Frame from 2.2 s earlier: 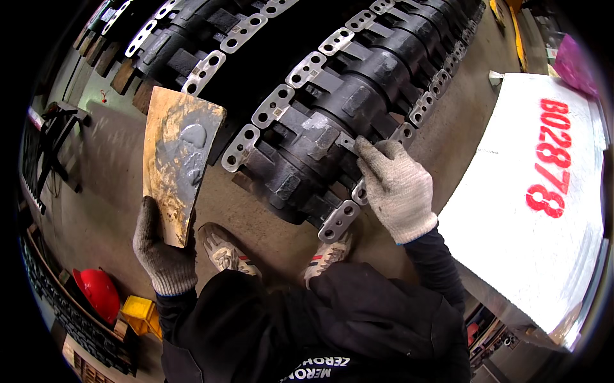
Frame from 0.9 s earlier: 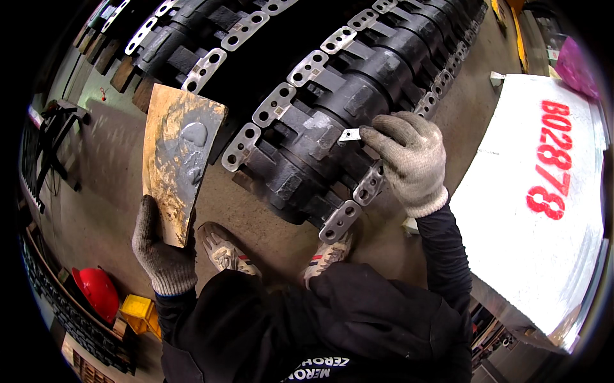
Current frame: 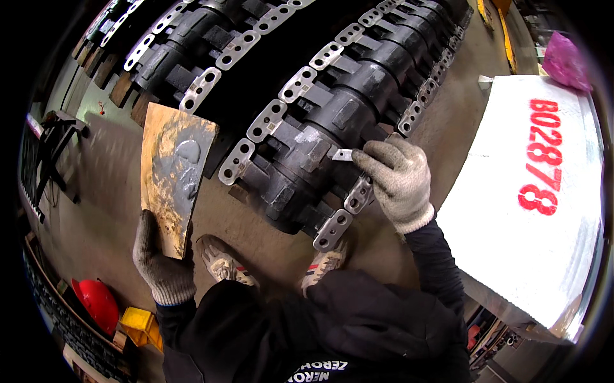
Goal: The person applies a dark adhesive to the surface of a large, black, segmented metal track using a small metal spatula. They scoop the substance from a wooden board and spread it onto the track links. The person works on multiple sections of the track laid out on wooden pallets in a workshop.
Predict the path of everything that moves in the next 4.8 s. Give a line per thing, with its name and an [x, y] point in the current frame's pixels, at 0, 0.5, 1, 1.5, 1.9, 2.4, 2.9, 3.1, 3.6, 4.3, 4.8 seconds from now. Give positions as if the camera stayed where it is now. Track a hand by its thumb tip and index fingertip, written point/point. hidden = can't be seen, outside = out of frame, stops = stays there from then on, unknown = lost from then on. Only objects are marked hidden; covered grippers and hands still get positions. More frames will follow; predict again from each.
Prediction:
wooden board with gray adhesive: [174, 174] [176, 174] [189, 161] [254, 126] [272, 129] [252, 125] [258, 136] [206, 128] [132, 155] [41, 217] [49, 154]
small metal spatula: [343, 155] [351, 163] [326, 190] [326, 171] [313, 142] [345, 129] [332, 145] [358, 149] [396, 144] [415, 110] [429, 80]
left hand: [142, 219]/[155, 203] [162, 223]/[158, 204] [151, 207]/[164, 188] [204, 158]/[226, 145] [219, 161]/[243, 147] [202, 157]/[228, 149] [202, 164]/[232, 170] [160, 178]/[189, 179] [112, 213]/[133, 200] unknown
right hand: [374, 170]/[362, 155] [377, 175]/[369, 163] [344, 200]/[342, 184] [337, 171]/[328, 161] [324, 155]/[317, 152] [357, 158]/[362, 131] [351, 158]/[344, 149] [368, 172]/[372, 153] [395, 167]/[404, 151] [414, 128]/[416, 121] [433, 101]/[432, 87]

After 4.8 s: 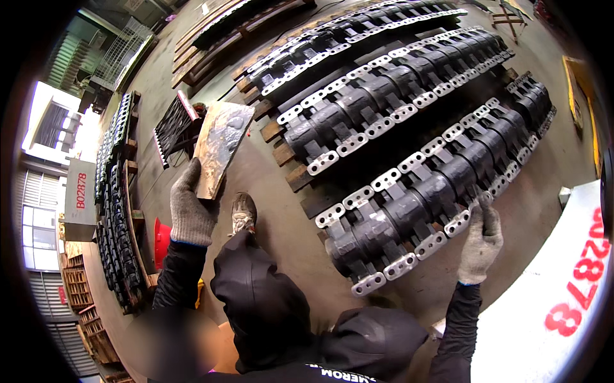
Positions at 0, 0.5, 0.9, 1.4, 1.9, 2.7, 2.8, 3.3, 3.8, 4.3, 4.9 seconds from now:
wooden board with gray adhesive: [221, 146] [214, 130] [228, 125] [257, 108] [272, 105] [277, 109] [278, 110] [279, 111] [278, 111] [260, 121] [259, 124]
small metal spatula: [478, 191] [398, 127] [373, 138] [344, 148] [285, 115] [278, 125] [279, 124] [277, 127] [287, 130] [329, 153] [327, 149]
left hand: [192, 161]/[204, 154] [191, 143]/[203, 137] [203, 141]/[213, 134] [230, 120]/[240, 113] [249, 116]/[263, 116] [259, 120]/[270, 119] [260, 121]/[271, 120] [260, 122]/[271, 121] [258, 122]/[268, 121] [240, 139]/[243, 127] [231, 131]/[241, 130]
right hand: [476, 210]/[480, 199] [408, 146]/[408, 126] [383, 153]/[381, 136] [343, 163]/[347, 149] [285, 121]/[292, 113] [282, 133]/[283, 123] [282, 133]/[283, 122] [280, 135]/[282, 125] [290, 135]/[294, 128] [331, 164]/[336, 154] [336, 163]/[333, 147]

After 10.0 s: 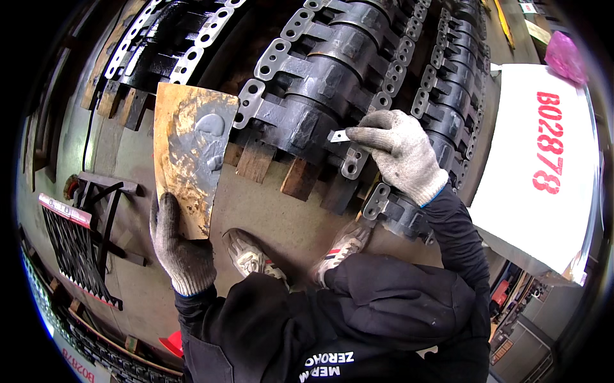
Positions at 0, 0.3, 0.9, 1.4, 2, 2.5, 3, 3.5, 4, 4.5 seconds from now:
wooden board with gray adhesive: [192, 154] [193, 155] [217, 150] [261, 144] [253, 138] [201, 152] [196, 156] stops
small metal spatula: [340, 136] [344, 138] [342, 135] [294, 158] [312, 156] [354, 133] [349, 135] [337, 135] [348, 141] [336, 137]
left hand: [164, 206]/[167, 186] [163, 204]/[169, 184] [179, 193]/[196, 176] [217, 180]/[239, 169] [205, 180]/[228, 167] [170, 192]/[186, 182] [178, 199]/[183, 185] [173, 199]/[185, 184] [167, 199]/[182, 184] [166, 199]/[182, 184]
right hand: [379, 146]/[354, 132] [378, 148]/[358, 135] [366, 150]/[358, 133] [336, 175]/[309, 160] [337, 171]/[322, 157] [377, 145]/[370, 133] [372, 144]/[364, 134] [374, 146]/[352, 132] [382, 151]/[361, 139] [378, 146]/[352, 136]

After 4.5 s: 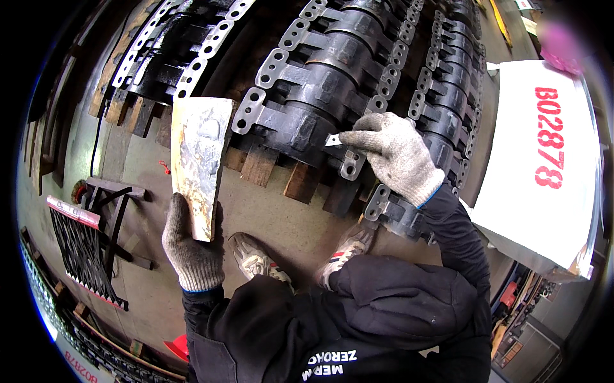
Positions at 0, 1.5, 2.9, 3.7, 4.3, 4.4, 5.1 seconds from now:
wooden board with gray adhesive: [200, 163] [189, 165] [175, 175] [122, 156] [179, 84] [197, 67] [250, 21]
small metal spatula: [334, 140] [303, 125] [331, 84] [402, 39] [421, 39] [421, 38] [390, 26]
left hand: [171, 202]/[186, 188] [169, 216]/[176, 191] [157, 227]/[159, 208] [94, 216]/[106, 191] [158, 149]/[139, 119] [158, 117]/[153, 99] [200, 45]/[208, 46]
right hand: [374, 147]/[349, 138] [340, 137]/[318, 122] [349, 84]/[341, 77] [406, 56]/[402, 44] [436, 51]/[432, 44] [434, 49]/[430, 42] [405, 33]/[399, 28]

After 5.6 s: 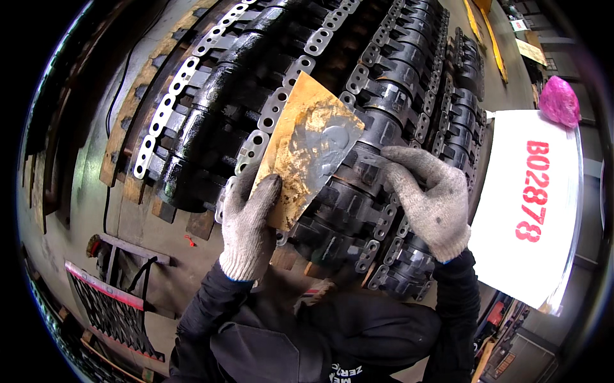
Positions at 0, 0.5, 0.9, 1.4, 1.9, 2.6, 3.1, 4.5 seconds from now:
wooden board with gray adhesive: [306, 148] [312, 153] [312, 156] [310, 156] [261, 150] [263, 153] [262, 153] [269, 157]
small metal spatula: [373, 159] [349, 177] [343, 181] [341, 187] [372, 149] [363, 150] [357, 144] [377, 155]
left hand: [268, 178]/[266, 162] [279, 183]/[278, 164] [282, 183]/[280, 166] [282, 186]/[277, 168] [231, 209]/[234, 184] [235, 209]/[228, 180] [232, 207]/[220, 176] [230, 208]/[227, 179]
right hand: [394, 170]/[388, 156] [371, 184]/[366, 175] [365, 191]/[362, 177] [364, 199]/[359, 184] [390, 161]/[385, 149] [384, 162]/[379, 150] [379, 151]/[372, 143] [402, 162]/[391, 152]

